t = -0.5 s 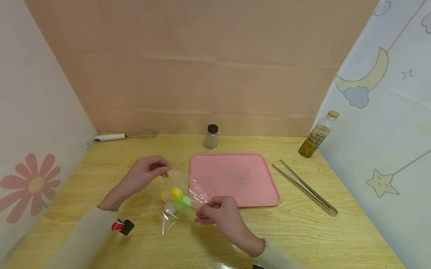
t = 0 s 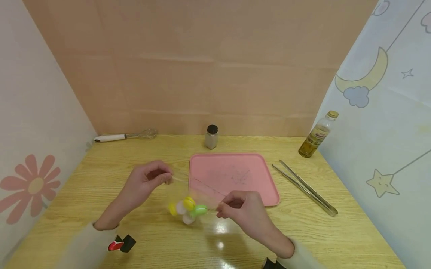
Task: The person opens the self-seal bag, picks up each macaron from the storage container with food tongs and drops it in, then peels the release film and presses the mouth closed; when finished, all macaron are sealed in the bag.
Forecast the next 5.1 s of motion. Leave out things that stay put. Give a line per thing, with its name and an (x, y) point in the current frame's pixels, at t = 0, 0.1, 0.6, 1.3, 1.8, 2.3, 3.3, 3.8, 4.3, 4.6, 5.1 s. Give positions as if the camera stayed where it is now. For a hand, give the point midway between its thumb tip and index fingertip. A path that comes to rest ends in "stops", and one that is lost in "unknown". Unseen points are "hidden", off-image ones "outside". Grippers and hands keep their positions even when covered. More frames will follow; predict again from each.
clear self-seal bag of macarons: (190, 203) (194, 204) (216, 213) (221, 209) (221, 208) (215, 210) (211, 213) stops
left hand: (172, 178) (174, 180) (187, 195) (197, 192) (201, 190) (201, 191) (203, 193) (205, 195) stops
right hand: (221, 210) (226, 208) (249, 205) (254, 198) (253, 185) (224, 187) (210, 185) (207, 188) stops

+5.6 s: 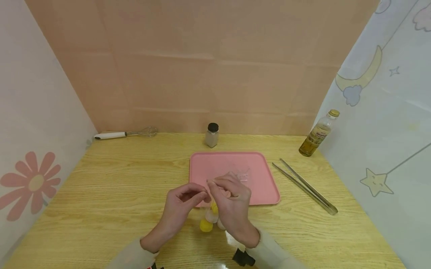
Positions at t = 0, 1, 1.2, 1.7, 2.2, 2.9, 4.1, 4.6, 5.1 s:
clear self-seal bag of macarons: (211, 214) (210, 217) (210, 218) (212, 216) (215, 214) (217, 211) stops
thin clear release film strip: hidden hidden hidden (215, 183) (219, 182) (229, 177) (261, 162) (278, 156) (278, 180)
right hand: (210, 185) (214, 185) (217, 181) (220, 179) (224, 178) (239, 169) (277, 139) (281, 136) (280, 171)

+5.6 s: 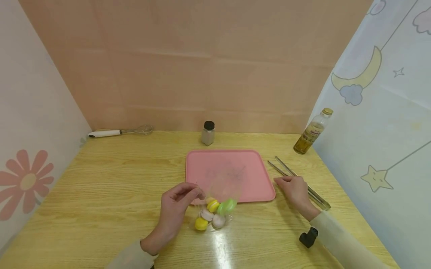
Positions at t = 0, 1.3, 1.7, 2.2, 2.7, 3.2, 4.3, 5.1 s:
left hand: (201, 192) (200, 190) (200, 190) (197, 188) (193, 187) (194, 184) (195, 187) (193, 190)
right hand: (280, 181) (276, 176) (246, 185) (241, 185) (243, 188) (243, 189) (248, 191) (251, 197)

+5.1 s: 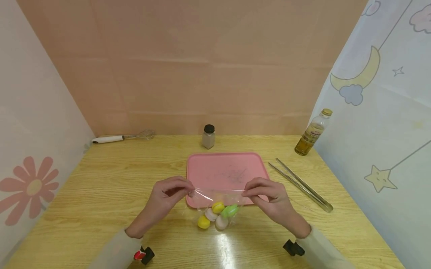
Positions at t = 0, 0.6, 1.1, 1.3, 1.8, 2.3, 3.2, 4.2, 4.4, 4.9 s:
left hand: (193, 193) (193, 192) (196, 192) (196, 193) (199, 192) (207, 193) (214, 200) (208, 203) (205, 202) (201, 199)
right hand: (249, 198) (250, 196) (249, 198) (248, 197) (244, 193) (232, 198) (229, 201) (233, 203) (239, 206) (245, 206)

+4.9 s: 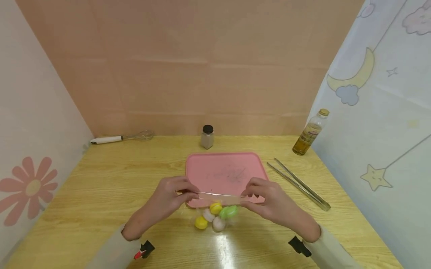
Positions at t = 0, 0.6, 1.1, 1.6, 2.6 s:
clear self-seal bag of macarons: (216, 211) (213, 211) (203, 212) (199, 212) (167, 213)
left hand: (201, 198) (200, 198) (187, 199) (182, 199) (140, 196)
right hand: (244, 205) (224, 200) (244, 200) (227, 193) (192, 195)

